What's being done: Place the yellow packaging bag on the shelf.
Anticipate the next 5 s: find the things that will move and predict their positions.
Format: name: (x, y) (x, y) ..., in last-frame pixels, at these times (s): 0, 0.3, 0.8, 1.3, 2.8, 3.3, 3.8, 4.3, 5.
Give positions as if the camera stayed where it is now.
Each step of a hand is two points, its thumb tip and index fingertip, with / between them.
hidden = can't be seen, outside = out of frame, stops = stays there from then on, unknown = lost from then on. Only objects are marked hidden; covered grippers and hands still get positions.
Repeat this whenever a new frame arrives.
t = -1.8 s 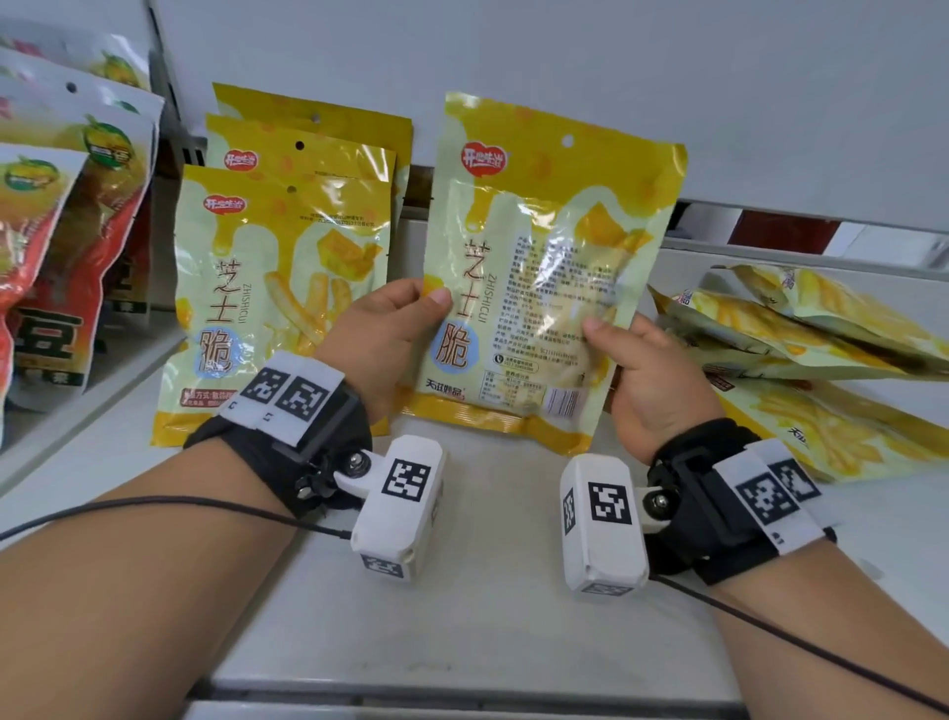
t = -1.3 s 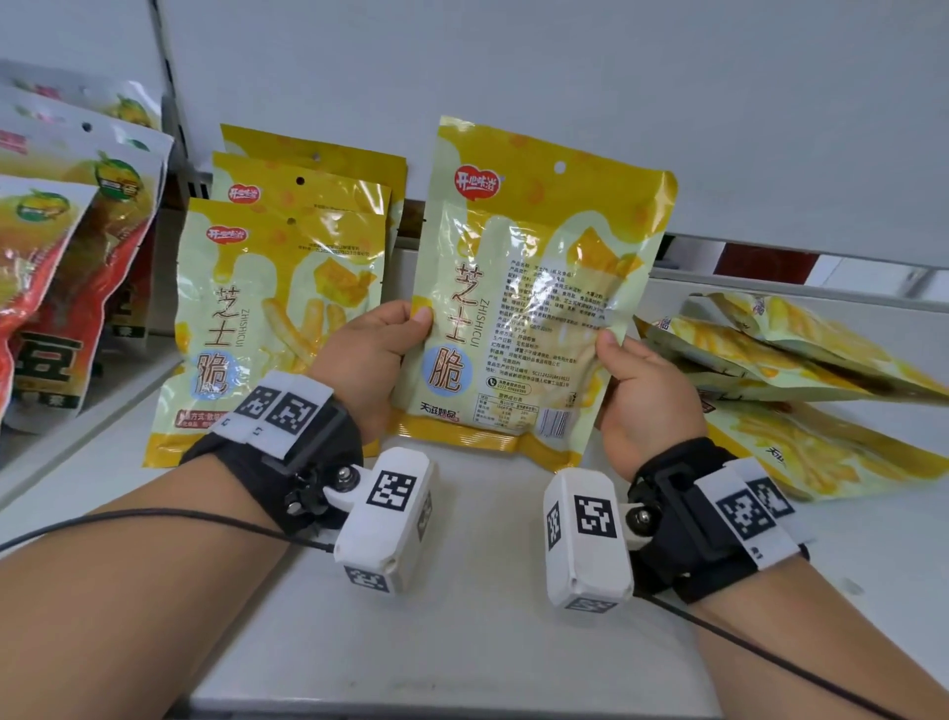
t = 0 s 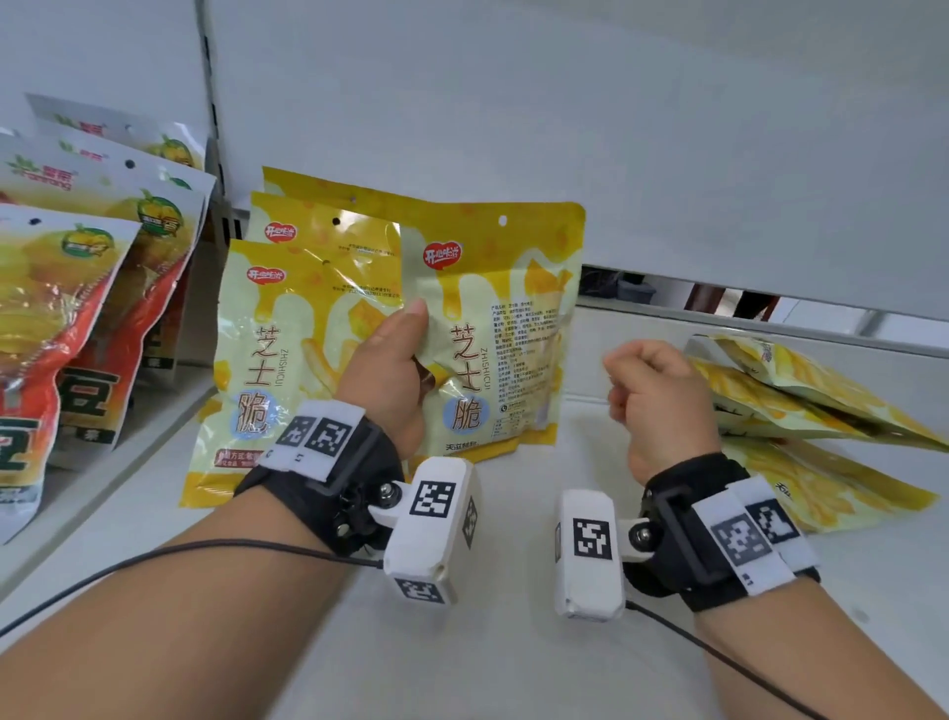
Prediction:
yellow cheese crisp snack bag: (492, 327) (534, 335) (630, 341) (630, 377) (650, 357) stops
yellow cheese crisp snack bag: (304, 364) (304, 364) (304, 364) (304, 364) (388, 385) (427, 339) (385, 325) (403, 316) (390, 307)
left hand: (420, 304)/(454, 303) (431, 297)/(523, 321) (451, 302)/(517, 346) (438, 273)/(472, 310) (277, 290)/(317, 299) (318, 332)/(326, 345) (287, 327)/(293, 337) (311, 353)/(302, 362) (346, 408)/(330, 336)
right hand: (600, 358)/(610, 356) (496, 381)/(523, 331) (635, 366)/(632, 352) (576, 415)/(592, 450) (460, 326)/(440, 326) (484, 350)/(470, 357) (449, 383)/(448, 386) (471, 363)/(466, 366) (423, 399)/(436, 368)

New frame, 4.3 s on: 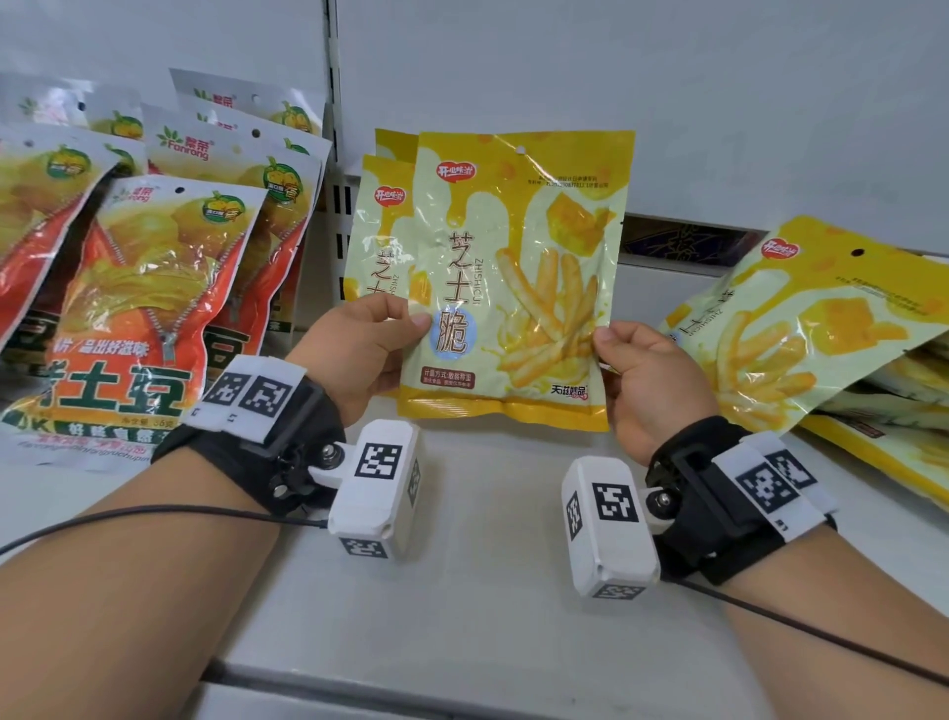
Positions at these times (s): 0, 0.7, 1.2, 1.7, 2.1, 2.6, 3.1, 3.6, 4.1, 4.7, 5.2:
yellow cheese crisp snack bag: (516, 279) (503, 269) (502, 269) (524, 245) (535, 152) (517, 197) (521, 224) (513, 263) (521, 266) (520, 267) (546, 286)
left hand: (424, 316)/(418, 324) (459, 372)/(441, 299) (451, 381)/(427, 288) (453, 346)/(420, 272) (532, 323)/(495, 248) (472, 315)/(486, 287) (464, 321)/(475, 287) (436, 303)/(451, 292) (440, 311)/(453, 300) (443, 314)/(457, 304) (444, 276)/(471, 266)
right hand: (587, 330)/(584, 333) (539, 366)/(554, 334) (533, 403)/(543, 339) (557, 342)/(563, 322) (568, 303)/(583, 286) (593, 302)/(605, 294) (573, 335)/(579, 317) (563, 321)/(567, 320) (585, 327)/(584, 330) (592, 324)/(584, 324) (618, 280)/(582, 276)

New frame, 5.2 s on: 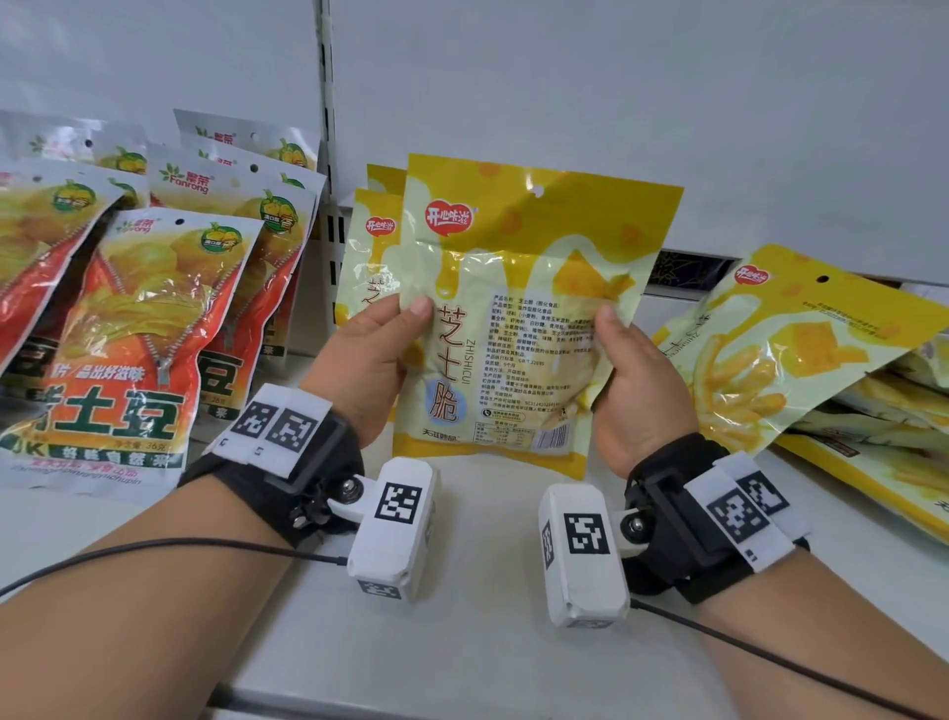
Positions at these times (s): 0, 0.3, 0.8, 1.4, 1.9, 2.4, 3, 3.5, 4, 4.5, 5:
yellow cheese crisp snack bag: (522, 315) (520, 317) (515, 310) (534, 337) (619, 321) (627, 298) stops
yellow cheese crisp snack bag: (374, 267) (374, 267) (374, 267) (374, 267) (428, 312) (437, 322) (471, 255) (518, 301) (537, 322) (514, 338) (446, 298)
left hand: (428, 304)/(454, 295) (425, 304)/(456, 306) (419, 303)/(451, 305) (407, 276)/(507, 319) (385, 308)/(375, 286) (400, 365)/(329, 317) (418, 327)/(409, 303) (435, 352)/(431, 316) (441, 344)/(452, 320) (419, 301)/(449, 303) (372, 270)/(396, 269)
right hand: (594, 307)/(561, 303) (602, 306)/(570, 298) (608, 306)/(602, 305) (503, 360)/(547, 293) (654, 323)/(656, 302) (675, 308)/(694, 300) (531, 365)/(558, 316) (543, 359)/(548, 332) (570, 329)/(573, 321) (615, 296)/(568, 308) (568, 332)/(573, 321)

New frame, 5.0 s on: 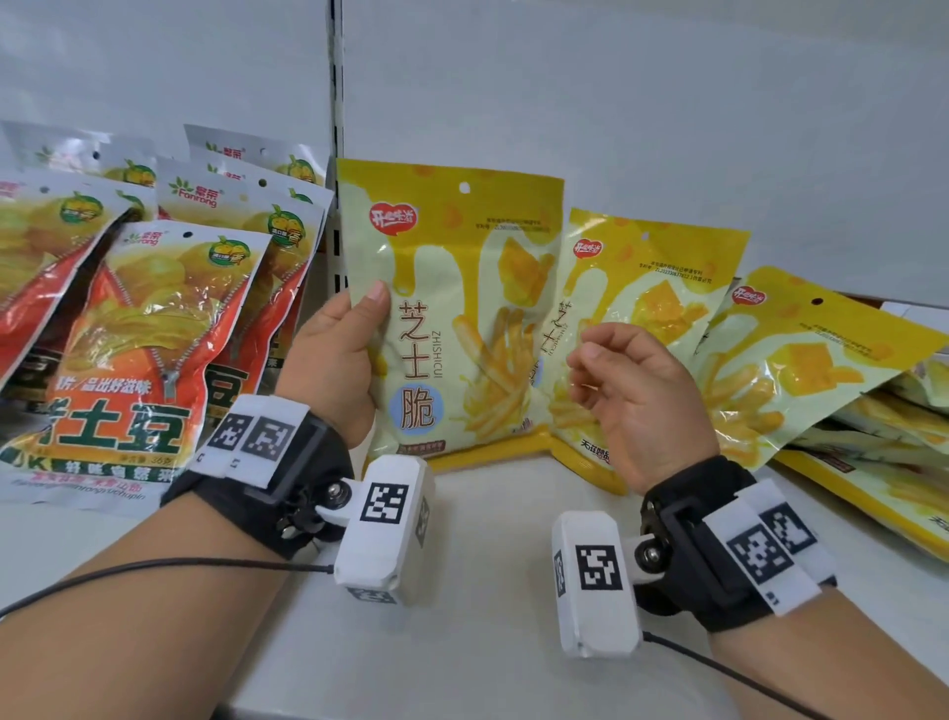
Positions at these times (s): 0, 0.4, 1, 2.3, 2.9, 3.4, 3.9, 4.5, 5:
yellow cheese crisp snack bag: (457, 315) (532, 348) (499, 332) (481, 307) (450, 270) (581, 325) (620, 353) (662, 342) (662, 342)
yellow cheese crisp snack bag: (460, 208) (460, 208) (460, 208) (460, 208) (460, 208) (460, 208) (460, 208) (458, 295) (490, 293)
left hand: (383, 287)/(407, 285) (379, 276)/(515, 328) (416, 316)/(426, 311) (408, 321)/(441, 333) (391, 305)/(422, 313) (452, 330)/(499, 349) (397, 327)/(362, 307) (401, 338)/(390, 328) (403, 340)/(416, 301)
right hand: (575, 349)/(581, 339) (512, 361)/(528, 300) (535, 371)/(529, 347) (572, 364)/(567, 380) (557, 367)/(574, 372) (573, 375)/(581, 363) (672, 337)/(718, 322) (612, 334)/(644, 266) (583, 329)/(603, 293)

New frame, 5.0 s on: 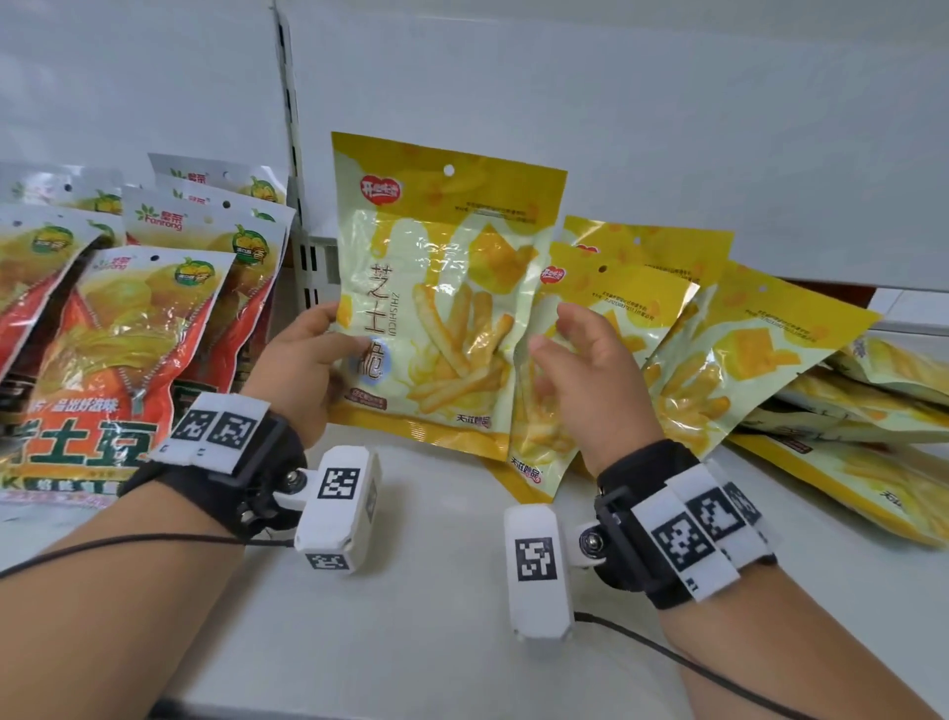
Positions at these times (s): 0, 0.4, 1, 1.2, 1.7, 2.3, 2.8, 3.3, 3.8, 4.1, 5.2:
yellow cheese crisp snack bag: (440, 297) (470, 356) (444, 357) (448, 355) (447, 316) (429, 304) (440, 288) (437, 296) (398, 247) (482, 297) (467, 342)
left hand: (362, 346)/(374, 308) (377, 299)/(387, 304) (348, 291)/(370, 297) (345, 296)/(374, 304) (352, 328)/(350, 342) (343, 324)/(348, 336) (391, 350)/(405, 354) (386, 345)/(381, 344) (362, 315)/(354, 307) (415, 316)/(446, 340) (397, 360)/(406, 333)
right hand: (527, 326)/(549, 291) (567, 307)/(541, 327) (506, 353)/(494, 351) (519, 365)/(520, 382) (506, 364)/(506, 373) (505, 354)/(503, 359) (503, 379)/(510, 368) (490, 396)/(498, 365) (472, 372)/(492, 344) (452, 414)/(455, 351) (508, 363)/(506, 337)

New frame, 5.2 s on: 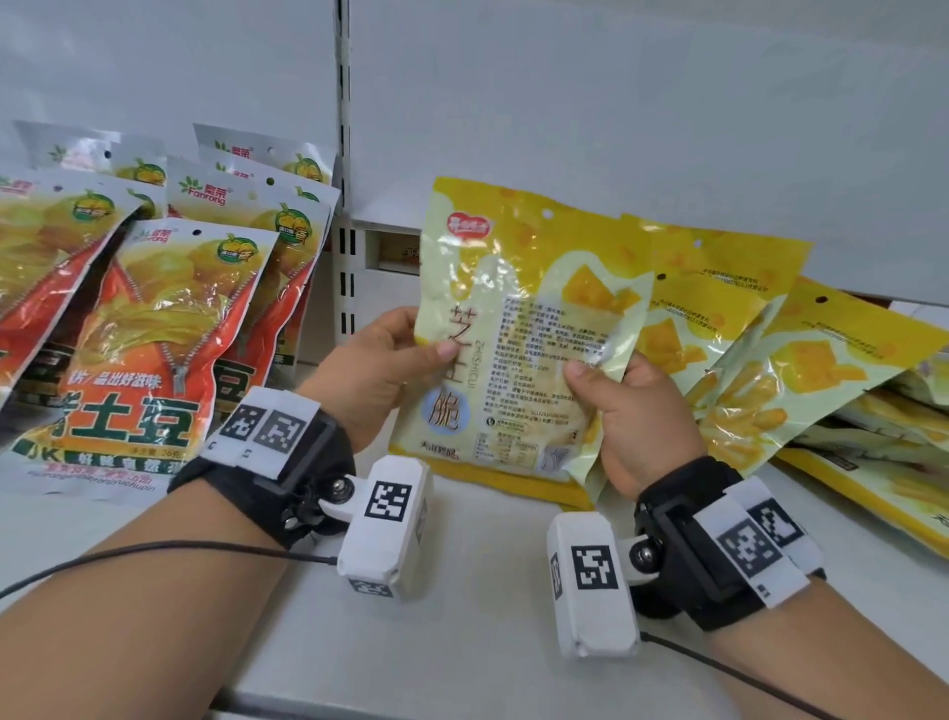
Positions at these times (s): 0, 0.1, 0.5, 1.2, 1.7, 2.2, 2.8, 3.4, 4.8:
yellow cheese crisp snack bag: (526, 338) (516, 344) (516, 341) (457, 296) (479, 269) (535, 356) (524, 355) (537, 374) (498, 333)
left hand: (452, 353)/(456, 325) (444, 343)/(448, 317) (446, 345)/(454, 304) (374, 279)/(408, 268) (371, 250)/(446, 257) (440, 305)/(435, 286) (424, 316)/(425, 327) (443, 328)/(443, 334) (416, 324)/(425, 341)
right hand: (561, 361)/(561, 335) (555, 359)/(551, 337) (594, 329)/(577, 321) (562, 357)/(554, 347) (556, 355)/(533, 320) (541, 363)/(541, 334) (594, 329)/(561, 326) (650, 289)/(617, 289) (568, 354)/(565, 360)

